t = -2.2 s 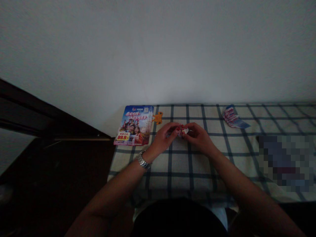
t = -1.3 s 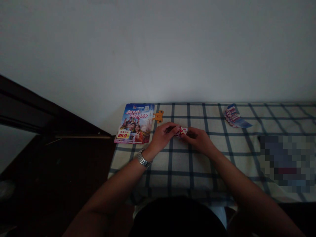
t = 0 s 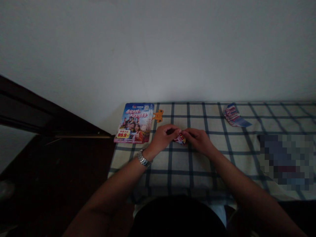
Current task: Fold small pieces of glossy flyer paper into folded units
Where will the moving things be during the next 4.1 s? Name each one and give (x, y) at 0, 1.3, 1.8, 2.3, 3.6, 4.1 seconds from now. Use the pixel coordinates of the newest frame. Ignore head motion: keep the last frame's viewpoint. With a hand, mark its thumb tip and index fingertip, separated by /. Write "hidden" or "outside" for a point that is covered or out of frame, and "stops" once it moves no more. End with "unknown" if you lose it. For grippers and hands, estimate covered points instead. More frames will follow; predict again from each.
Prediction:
folded glossy flyer paper piece: (180, 137) (182, 131) (182, 130) (181, 131) (181, 126) (180, 123)
left hand: (182, 131)/(180, 134) (180, 129)/(178, 133) (178, 127)/(178, 127) (178, 129)/(178, 129) (172, 122)/(171, 122) (167, 120)/(167, 121)
right hand: (183, 133)/(182, 139) (182, 133)/(181, 135) (181, 133)/(180, 134) (184, 132)/(183, 128) (192, 124)/(191, 123) (194, 122)/(195, 123)

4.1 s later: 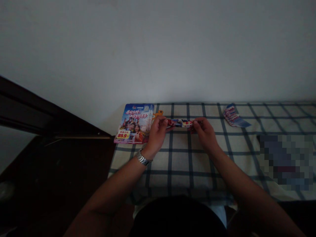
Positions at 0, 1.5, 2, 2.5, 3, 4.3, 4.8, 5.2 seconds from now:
folded glossy flyer paper piece: (180, 124) (180, 126) (181, 129) stops
left hand: (167, 120)/(167, 121) (177, 128)/(172, 124) (178, 129)/(176, 127) (181, 134)/(181, 127) (180, 134)/(182, 131) (179, 128)/(178, 129) (178, 128)/(177, 131) (180, 131)/(179, 131)
right hand: (194, 122)/(194, 123) (191, 125)/(193, 124) (185, 130)/(188, 125) (186, 129)/(189, 127) (187, 127)/(188, 128) (186, 130)/(187, 129) stops

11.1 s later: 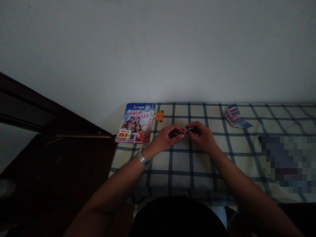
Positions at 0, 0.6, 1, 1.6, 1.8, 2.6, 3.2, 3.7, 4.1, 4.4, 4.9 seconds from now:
left hand: (184, 137)/(183, 134) (183, 133)/(182, 129) (184, 134)/(185, 133) (182, 132)/(183, 131) (183, 132)/(183, 130) (182, 132)/(181, 130) (182, 132)/(180, 127) (180, 128)/(179, 124) (179, 127)/(179, 124) (180, 128)/(179, 125) (183, 130)/(182, 126)

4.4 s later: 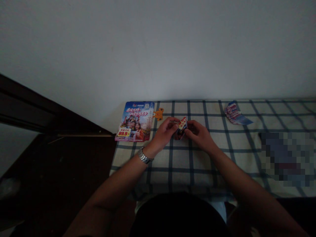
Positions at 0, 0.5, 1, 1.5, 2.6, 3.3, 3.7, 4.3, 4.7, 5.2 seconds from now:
folded glossy flyer paper piece: (182, 128) (183, 128) (182, 129) (182, 125) (182, 127) (182, 129) (181, 129) (178, 125) stops
left hand: (179, 125)/(179, 123) (182, 128)/(182, 124) (180, 126)/(180, 122) (182, 131)/(181, 125) (176, 128)/(176, 128) (176, 127)/(177, 128) (175, 127)/(175, 130) (173, 124)/(172, 124) (172, 122)/(169, 123) (177, 126)/(174, 123)

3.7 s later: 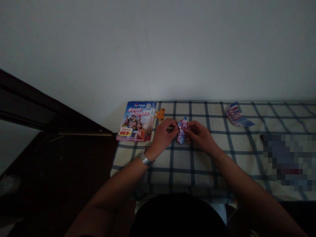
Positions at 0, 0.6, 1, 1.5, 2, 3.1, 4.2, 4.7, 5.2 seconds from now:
folded glossy flyer paper piece: (182, 130) (180, 125) (180, 123) (180, 123) (180, 122) (180, 123) (181, 122) stops
left hand: (177, 128)/(177, 130) (175, 125)/(173, 125) (174, 123)/(171, 124) (179, 127)/(175, 123) (180, 127)/(175, 126) (181, 129)/(176, 128) (181, 130)/(177, 129) (179, 125)/(174, 125) (179, 124)/(173, 123)
right hand: (185, 131)/(186, 129) (184, 132)/(186, 128) (184, 133)/(186, 128) (186, 130)/(187, 127) (184, 132)/(184, 122) (184, 132)/(184, 124) (186, 130)/(186, 124) (187, 128)/(188, 122) (188, 127)/(189, 127)

